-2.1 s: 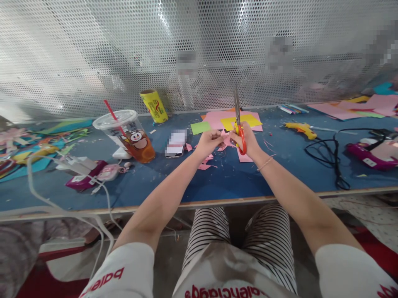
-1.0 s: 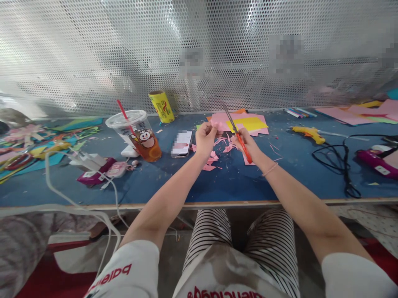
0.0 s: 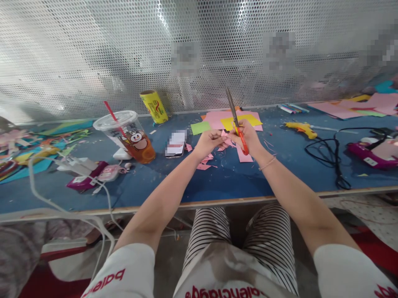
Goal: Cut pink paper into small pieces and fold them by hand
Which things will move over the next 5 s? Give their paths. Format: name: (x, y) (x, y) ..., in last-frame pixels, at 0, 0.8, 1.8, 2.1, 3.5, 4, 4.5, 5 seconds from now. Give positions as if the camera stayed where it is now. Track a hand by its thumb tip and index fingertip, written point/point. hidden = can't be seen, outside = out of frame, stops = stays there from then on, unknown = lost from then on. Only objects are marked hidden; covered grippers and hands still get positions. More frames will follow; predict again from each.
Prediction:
scissors with red and yellow handles: (238, 126) (236, 128) (237, 127) (240, 125) (236, 131) (234, 138) (231, 139) (235, 136)
small pink paper piece: (225, 135) (225, 139) (229, 139) (227, 136) (223, 136) (206, 156) (204, 156) (192, 138)
left hand: (229, 137)/(226, 139) (230, 139)/(225, 142) (230, 137)/(227, 141) (231, 137)/(227, 141) (222, 139)/(224, 138) (203, 169)/(204, 162) (202, 165)/(199, 163) (203, 140)/(202, 141)
right hand: (225, 136)/(236, 127) (225, 138)/(236, 129) (226, 135)/(235, 128) (226, 133)/(237, 127) (226, 134)/(229, 135) (231, 145)/(235, 138) (230, 145)/(233, 140) (229, 139)/(235, 136)

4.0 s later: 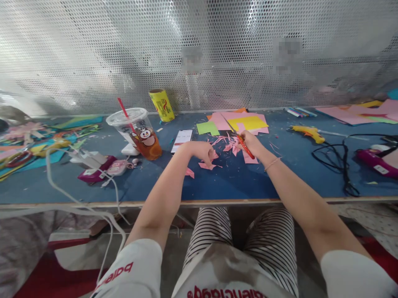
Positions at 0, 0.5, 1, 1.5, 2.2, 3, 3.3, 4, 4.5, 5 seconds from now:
scissors with red and yellow handles: (240, 139) (238, 140) (241, 137) (243, 131) (252, 127) (238, 137) (232, 141) (241, 135) (238, 133) (243, 128)
small pink paper piece: (213, 155) (212, 155) (205, 136) (218, 131) (235, 134) (217, 154) stops
small pink paper piece: (206, 166) (206, 166) (206, 166) (206, 166) (206, 166) (210, 158) (213, 155) (221, 137) (230, 143) (230, 137)
left hand: (209, 167)/(210, 161) (207, 164)/(205, 162) (211, 140)/(209, 140) (216, 133)/(216, 131) (227, 139)/(233, 137) (207, 161)/(206, 156) (209, 157)/(211, 157) (219, 140)/(220, 139) (231, 143)/(229, 143) (236, 138)/(233, 138)
right hand: (237, 145)/(241, 139) (236, 146)/(239, 141) (235, 140)/(242, 137) (234, 133)/(240, 134) (239, 132)/(246, 131) (235, 145)/(239, 138) (234, 144)/(238, 140) (235, 138)/(245, 134) (230, 142)/(238, 133) (233, 135)/(241, 131)

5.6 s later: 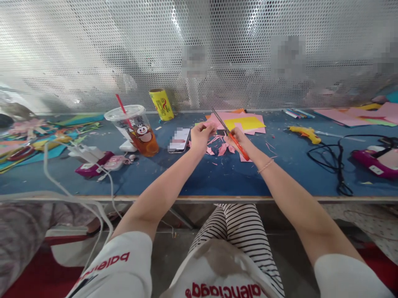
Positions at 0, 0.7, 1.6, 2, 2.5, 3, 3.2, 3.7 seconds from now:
scissors with red and yellow handles: (230, 135) (229, 135) (232, 132) (240, 136) (240, 139) (240, 143) (239, 137) (235, 127)
small pink paper piece: (212, 123) (213, 125) (216, 127) (215, 132) (211, 130) (208, 127) (207, 126) (226, 135)
left hand: (215, 124)/(213, 127) (217, 124)/(216, 127) (220, 126)/(217, 128) (219, 133)/(217, 132) unknown
right hand: (223, 138)/(231, 137) (222, 139)/(229, 140) (225, 135)/(234, 136) (236, 138)/(245, 136) (238, 141)/(245, 139) (240, 145)/(243, 143) (236, 141)/(243, 138) (228, 135)/(235, 130)

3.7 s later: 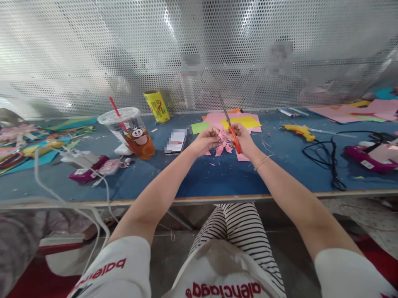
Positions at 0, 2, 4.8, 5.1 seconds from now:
scissors with red and yellow handles: (231, 127) (233, 129) (251, 142) (251, 142)
small pink paper piece: (223, 136) (201, 138) hidden hidden
left hand: (221, 140)/(217, 136) (198, 138)/(202, 138) (207, 138)/(208, 142) (211, 142)/(209, 147)

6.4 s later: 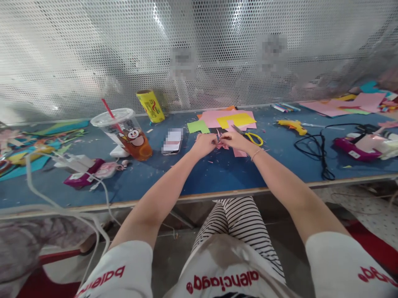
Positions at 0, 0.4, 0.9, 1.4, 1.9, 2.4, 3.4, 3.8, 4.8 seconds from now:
folded pink paper piece: (220, 142) (220, 135) (219, 136) (220, 143) (216, 134) (218, 134) stops
left hand: (214, 145)/(217, 147) (220, 140)/(219, 136) (216, 138)/(214, 130) (211, 147)/(215, 144) (217, 136)/(217, 132) (219, 138)/(217, 138) (218, 132)/(217, 133) (216, 131)/(217, 133) (219, 131)/(219, 130)
right hand: (221, 142)/(219, 143) (221, 137)/(219, 133) (222, 136)/(217, 129) (226, 145)/(224, 146) (219, 134)/(219, 137) (220, 134)/(220, 135) (222, 133)/(220, 129) stops

